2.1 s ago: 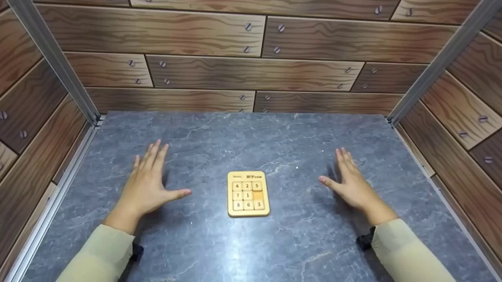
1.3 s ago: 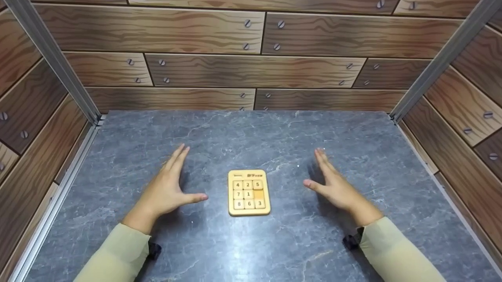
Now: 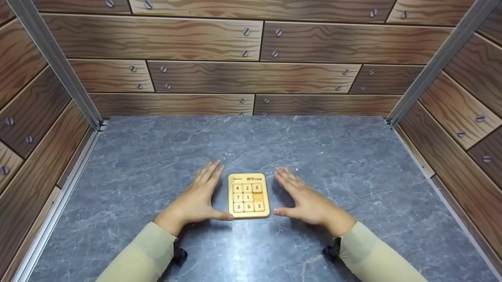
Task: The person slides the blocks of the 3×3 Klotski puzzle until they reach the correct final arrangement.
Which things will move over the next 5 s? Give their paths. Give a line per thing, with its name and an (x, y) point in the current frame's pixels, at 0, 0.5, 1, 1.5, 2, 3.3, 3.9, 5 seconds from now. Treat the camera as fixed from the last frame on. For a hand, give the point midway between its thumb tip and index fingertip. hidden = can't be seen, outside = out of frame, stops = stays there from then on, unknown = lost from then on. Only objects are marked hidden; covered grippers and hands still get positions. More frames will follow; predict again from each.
wooden tile numbered 2: (247, 188) (247, 188) (247, 188) (247, 188) (247, 188) (248, 188) (257, 188) (257, 188)
right hand: (281, 193) (271, 200) (264, 204) (263, 205) (264, 208) (257, 204) (266, 202) (258, 210)

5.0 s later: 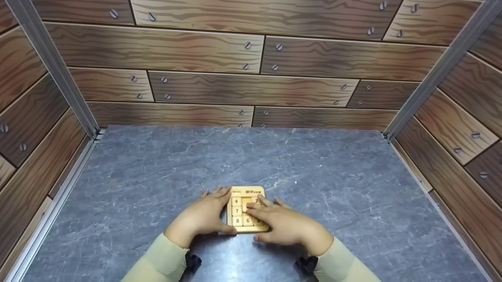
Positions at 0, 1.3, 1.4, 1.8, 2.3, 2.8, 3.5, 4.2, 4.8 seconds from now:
wooden tile numbered 1: (246, 208) (246, 201) (246, 201) (246, 201) (246, 201) (246, 201) (246, 201) (257, 201) hidden
wooden tile numbered 2: (256, 201) (256, 201) (256, 201) (256, 201) (255, 201) (256, 211) (257, 211) (257, 211) hidden
right hand: (256, 224) (264, 222) (262, 223) (258, 221) (262, 216) (263, 226) (252, 217) (263, 213) (251, 209)

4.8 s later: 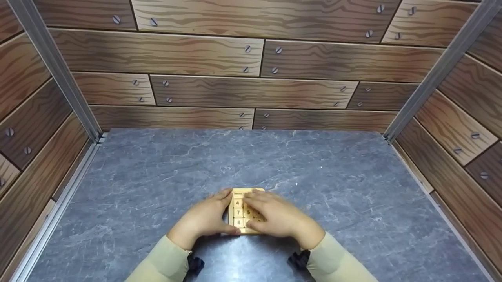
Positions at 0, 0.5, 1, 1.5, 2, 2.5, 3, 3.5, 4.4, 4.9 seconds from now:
wooden tile numbered 8: (238, 222) (238, 222) (238, 222) (238, 222) (238, 222) (238, 222) (238, 221) (238, 214) stops
right hand: (252, 211) (255, 215) (257, 214) (247, 225) (248, 218) (248, 218) (248, 237) (250, 232) (257, 224) (259, 233)

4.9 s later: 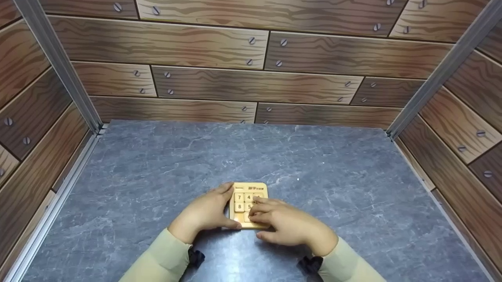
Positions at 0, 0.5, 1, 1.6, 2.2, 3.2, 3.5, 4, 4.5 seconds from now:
wooden tile numbered 2: hidden hidden (259, 207) (259, 207) (259, 207) (259, 212) (260, 216) stops
wooden tile numbered 3: (260, 217) (260, 217) (260, 217) (259, 217) (250, 216) stops
right hand: (260, 227) (253, 232) (266, 221) (269, 231) (262, 232) (267, 226) (267, 232) (267, 228) (269, 209)

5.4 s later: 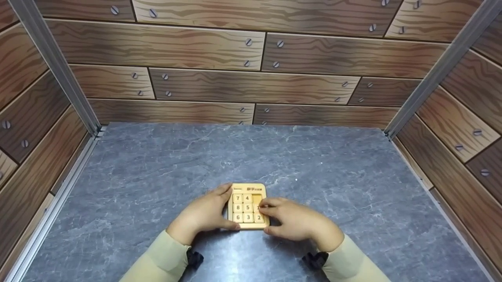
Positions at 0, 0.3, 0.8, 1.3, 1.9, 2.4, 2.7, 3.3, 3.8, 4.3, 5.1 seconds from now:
right hand: (269, 220) (267, 217) (257, 213) (265, 211) (256, 210) (250, 215) (252, 213) (256, 213) (248, 219) (250, 212) (251, 234)

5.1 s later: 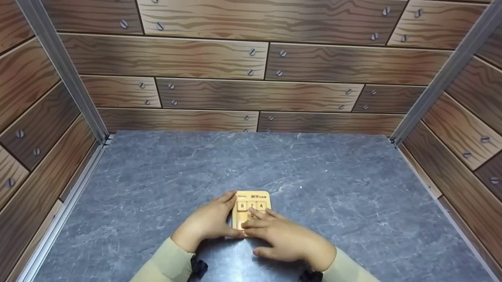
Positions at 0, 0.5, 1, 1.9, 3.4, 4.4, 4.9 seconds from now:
wooden tile numbered 3: (252, 225) (252, 225) (253, 226) (244, 225) stops
right hand: (255, 242) (256, 230) (263, 232) (259, 240) (270, 241) (270, 229) (270, 238)

